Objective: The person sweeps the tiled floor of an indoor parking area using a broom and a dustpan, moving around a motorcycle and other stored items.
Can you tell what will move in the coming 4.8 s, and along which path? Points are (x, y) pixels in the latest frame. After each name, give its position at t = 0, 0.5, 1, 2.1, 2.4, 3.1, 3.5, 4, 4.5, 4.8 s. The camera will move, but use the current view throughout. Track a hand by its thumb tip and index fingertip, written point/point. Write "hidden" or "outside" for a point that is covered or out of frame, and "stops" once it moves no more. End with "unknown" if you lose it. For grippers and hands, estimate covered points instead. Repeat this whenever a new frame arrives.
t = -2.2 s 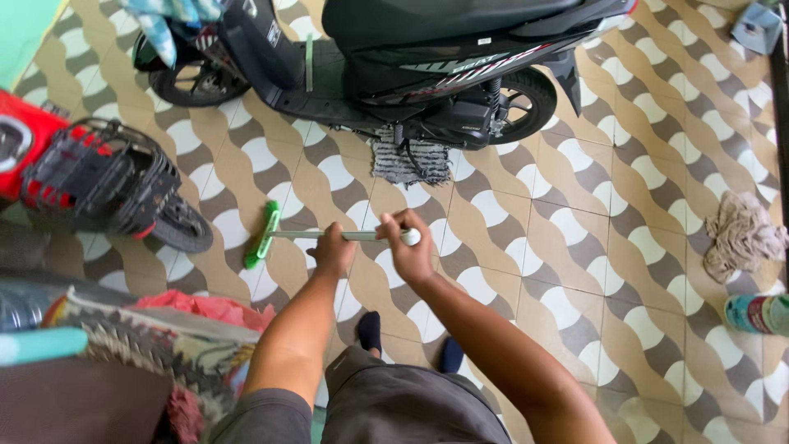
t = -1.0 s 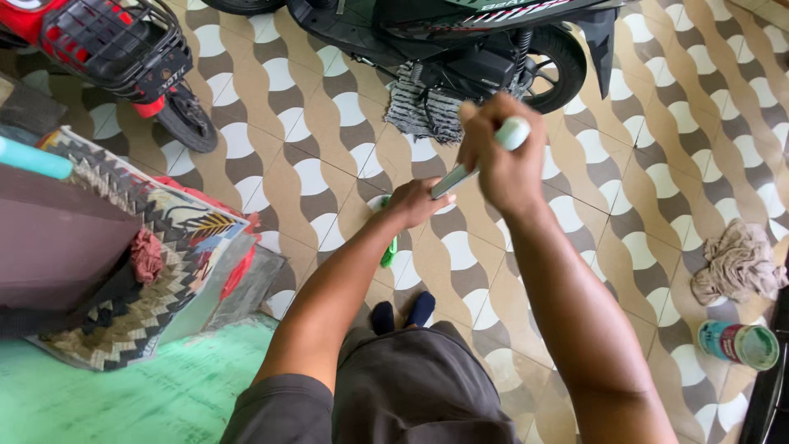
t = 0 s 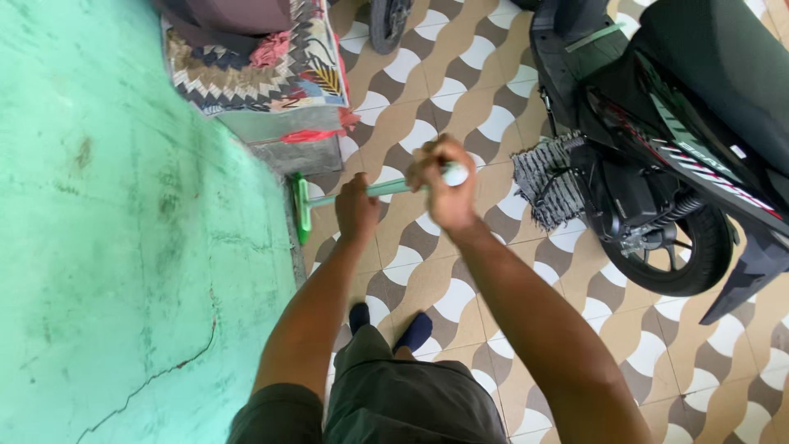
broom with green head: (351, 195) (338, 212) (340, 232) (370, 363) (422, 436) (433, 367) (539, 349) (425, 236) (574, 364) (573, 301)
left hand: (378, 189)/(371, 178) (374, 201)/(370, 194) (382, 218)/(380, 216) (388, 323)/(380, 309) (436, 368)/(421, 353) (450, 324)/(446, 315) (534, 336)/(525, 325) (450, 236)/(444, 228) (611, 347)/(602, 333) (584, 292)/(575, 288)
right hand: (426, 159)/(433, 159) (407, 168)/(417, 184) (407, 220)/(412, 237) (424, 373)/(441, 393) outside (561, 415)/(572, 433) (594, 343)/(604, 365) (530, 281)/(536, 302) (640, 317)/(653, 337) (736, 388)/(733, 401)

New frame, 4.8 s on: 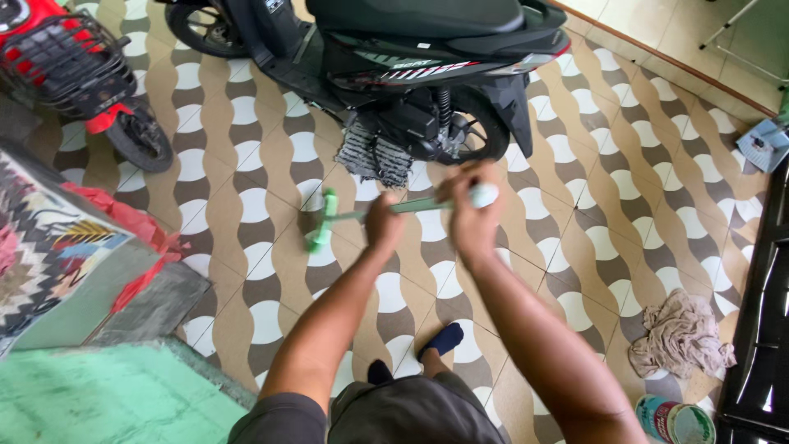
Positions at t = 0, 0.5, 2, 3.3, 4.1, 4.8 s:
broom with green head: (376, 212) (520, 181) (610, 117) (468, 250) (486, 224) (554, 273)
left hand: (401, 200)/(395, 203) (523, 191)/(515, 187) (607, 142)/(601, 149) (448, 278)/(450, 290) (458, 275)/(466, 283) (517, 317)/(522, 312)
right hand: (458, 175)/(460, 184) (551, 108)/(566, 124) (665, 61)/(670, 74) (537, 241)/(510, 247) (576, 171)/(544, 173) (615, 316)/(584, 312)

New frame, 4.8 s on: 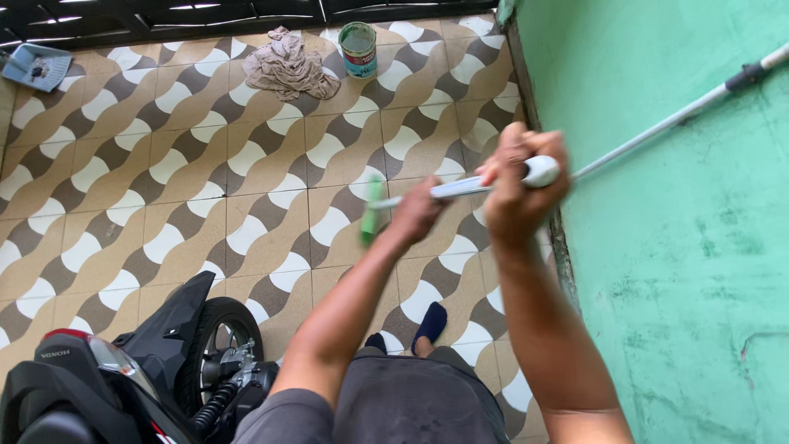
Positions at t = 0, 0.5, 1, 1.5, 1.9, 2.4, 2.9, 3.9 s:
broom with green head: (425, 195) (492, 164) (531, 114) (562, 52) (492, 22) outside outside outside
left hand: (452, 198)/(440, 196) (495, 177)/(486, 168) (539, 136)/(526, 131) (551, 92)/(548, 82) (499, 55)/(496, 48) (550, 11)/(545, 0) outside outside
right hand: (517, 140)/(518, 163) (575, 103)/(577, 117) (675, 30)/(667, 57) outside outside outside outside outside

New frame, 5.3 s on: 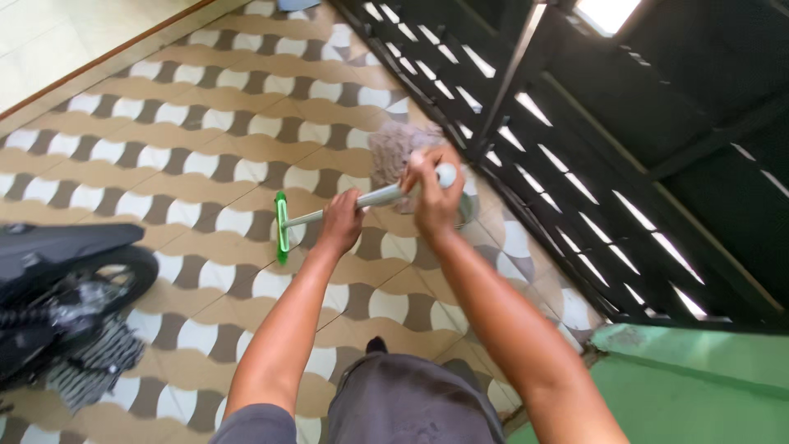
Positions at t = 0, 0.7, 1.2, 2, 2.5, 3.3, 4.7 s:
broom with green head: (345, 207) (211, 214) (211, 99) (266, 50) (207, 57) (96, 87) (48, 97)
left hand: (363, 207)/(359, 197) (246, 213)/(226, 208) (243, 117)/(234, 123) (292, 68)/(284, 81) (238, 76)/(228, 79) (157, 103)/(145, 104) (77, 103)/(82, 116)
right hand: (419, 151)/(424, 165) (130, 151)/(169, 160) outside outside outside outside/(15, 45) outside

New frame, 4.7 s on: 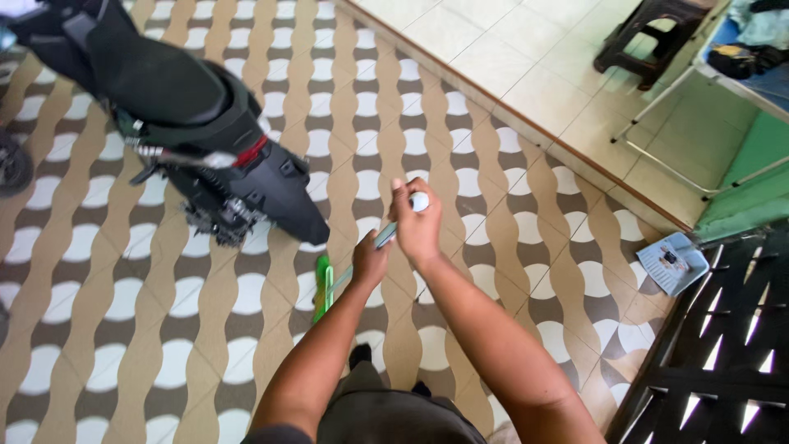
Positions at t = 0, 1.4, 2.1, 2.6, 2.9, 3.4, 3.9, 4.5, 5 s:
broom with green head: (367, 253) (468, 183) (475, 255) (567, 299) (570, 307) (628, 344) (663, 315) (654, 290) (781, 380)
left hand: (392, 237)/(382, 240) (489, 198)/(485, 197) (494, 265)/(495, 259) (569, 305)/(563, 296) (569, 303)/(562, 302) (618, 347)/(606, 343) (648, 339)/(643, 330) (638, 317)/(639, 307) (735, 411)/(728, 401)
right hand: (396, 182)/(403, 203) (482, 125)/(488, 147) (530, 195)/(535, 224) (683, 256)/(688, 279) (633, 290)/(640, 305) (745, 288)/(750, 313) (754, 288)/(755, 317) (752, 262)/(745, 280) outside

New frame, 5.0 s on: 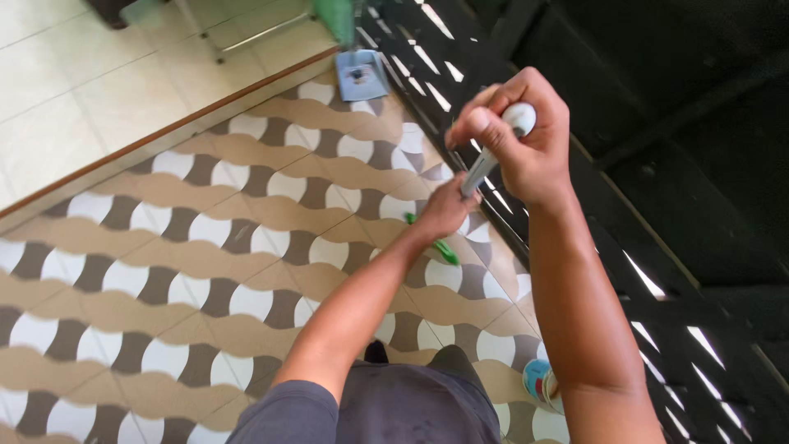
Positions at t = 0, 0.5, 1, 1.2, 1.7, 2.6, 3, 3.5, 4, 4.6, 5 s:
broom with green head: (466, 191) (591, 254) (512, 148) (431, 173) (317, 183) (183, 189) (125, 179) (58, 159) outside (4, 81) outside
left hand: (478, 196)/(470, 191) (597, 245)/(592, 238) (500, 154)/(498, 151) (437, 174)/(429, 166) (332, 176)/(323, 177) (210, 188)/(202, 190) (159, 170)/(148, 174) (118, 164)/(114, 166) (21, 196)/(12, 198) (84, 89)/(76, 88) (69, 128)/(46, 124)
right hand: (479, 119)/(500, 120) (654, 147)/(661, 168) (593, 62)/(602, 77) (530, 53)/(544, 60) (292, 123)/(313, 127) (109, 112)/(135, 112) (17, 18)/(50, 23) outside outside outside outside

